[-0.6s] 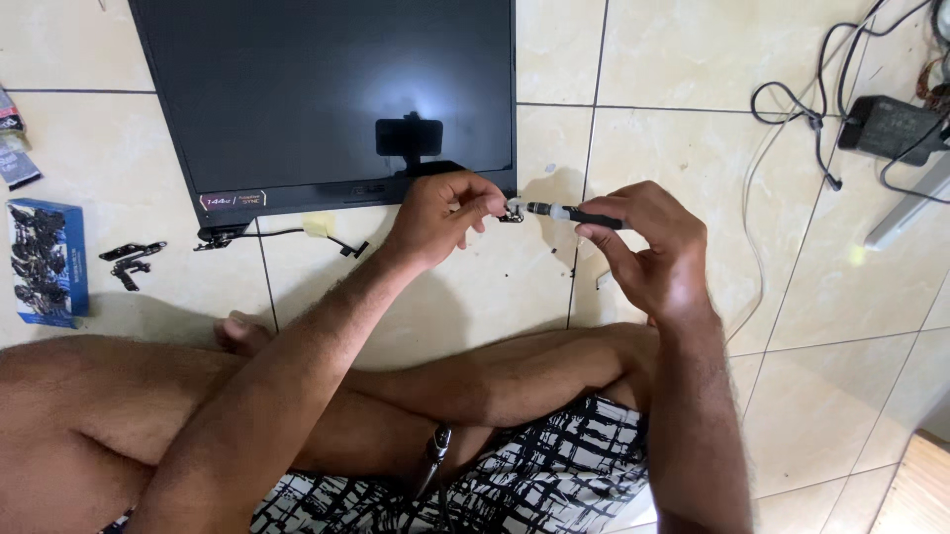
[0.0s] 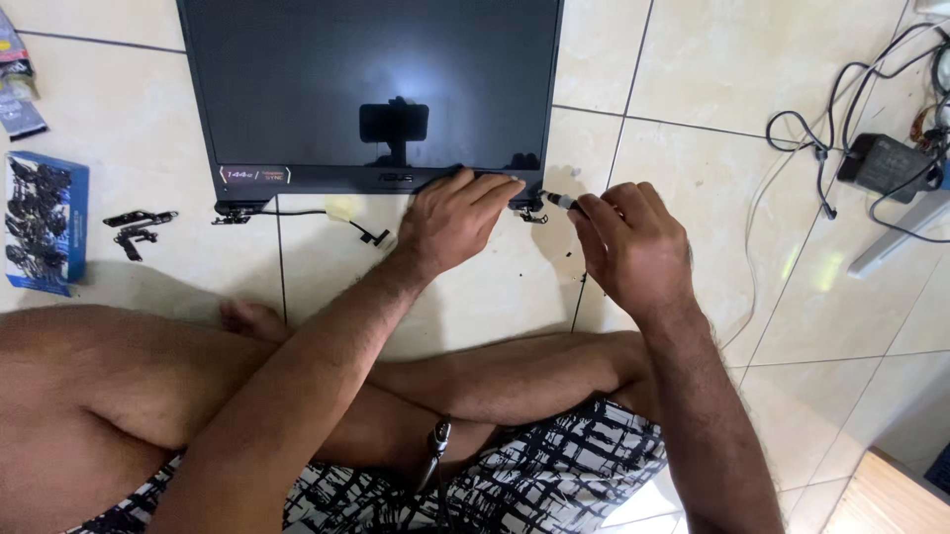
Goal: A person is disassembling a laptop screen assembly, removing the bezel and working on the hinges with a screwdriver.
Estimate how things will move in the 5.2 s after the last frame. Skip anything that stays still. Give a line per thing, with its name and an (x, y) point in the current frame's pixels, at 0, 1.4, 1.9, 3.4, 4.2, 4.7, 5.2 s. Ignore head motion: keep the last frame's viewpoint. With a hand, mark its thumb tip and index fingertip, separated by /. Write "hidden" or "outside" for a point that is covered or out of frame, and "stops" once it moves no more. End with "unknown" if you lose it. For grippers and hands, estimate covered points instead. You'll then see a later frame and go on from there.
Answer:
black and grey precision screwdriver: (579, 208) (563, 193) (596, 215) (239, 189) (181, 188) (383, 141) (563, 98)
left hand: (505, 196)/(518, 186) (520, 271)/(512, 279) (483, 182)/(481, 186) (209, 181)/(242, 167) (175, 166)/(201, 170) (175, 172)/(203, 181) (158, 168)/(191, 147)
right hand: (582, 209)/(584, 204) (574, 201)/(563, 182) (600, 224)/(609, 202) (236, 204)/(225, 198) (180, 208)/(136, 171) (184, 213)/(153, 195) (537, 102)/(539, 78)

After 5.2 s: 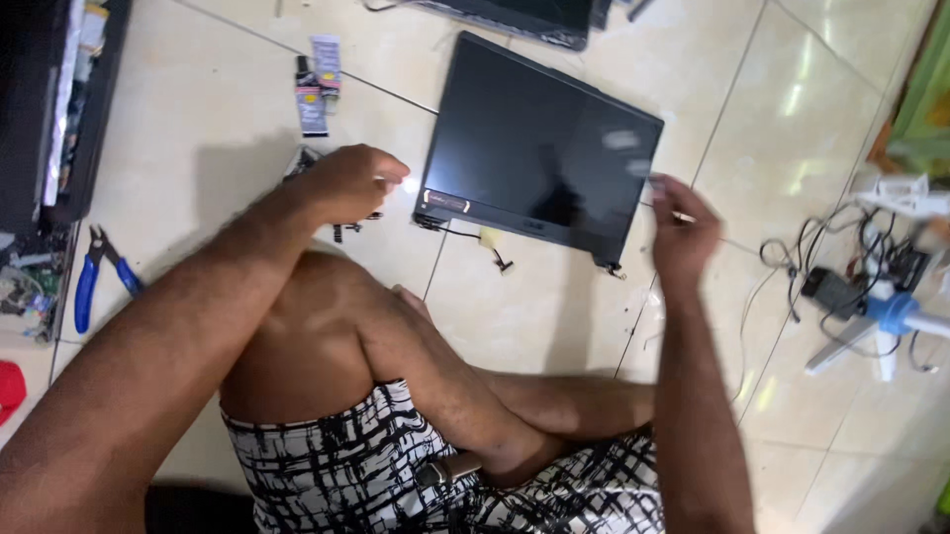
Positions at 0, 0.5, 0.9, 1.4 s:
black laptop screen assembly: (537, 148) (537, 148) (566, 184) (622, 214)
black and grey precision screwdriver: (665, 200) (715, 267) stops
left hand: (388, 185)/(402, 176) (428, 167)/(414, 156) (433, 166)/(427, 178) (445, 174)/(456, 181)
right hand: (649, 199)/(654, 185) (678, 245)/(676, 237) (642, 243)/(638, 243) (701, 327)/(697, 309)

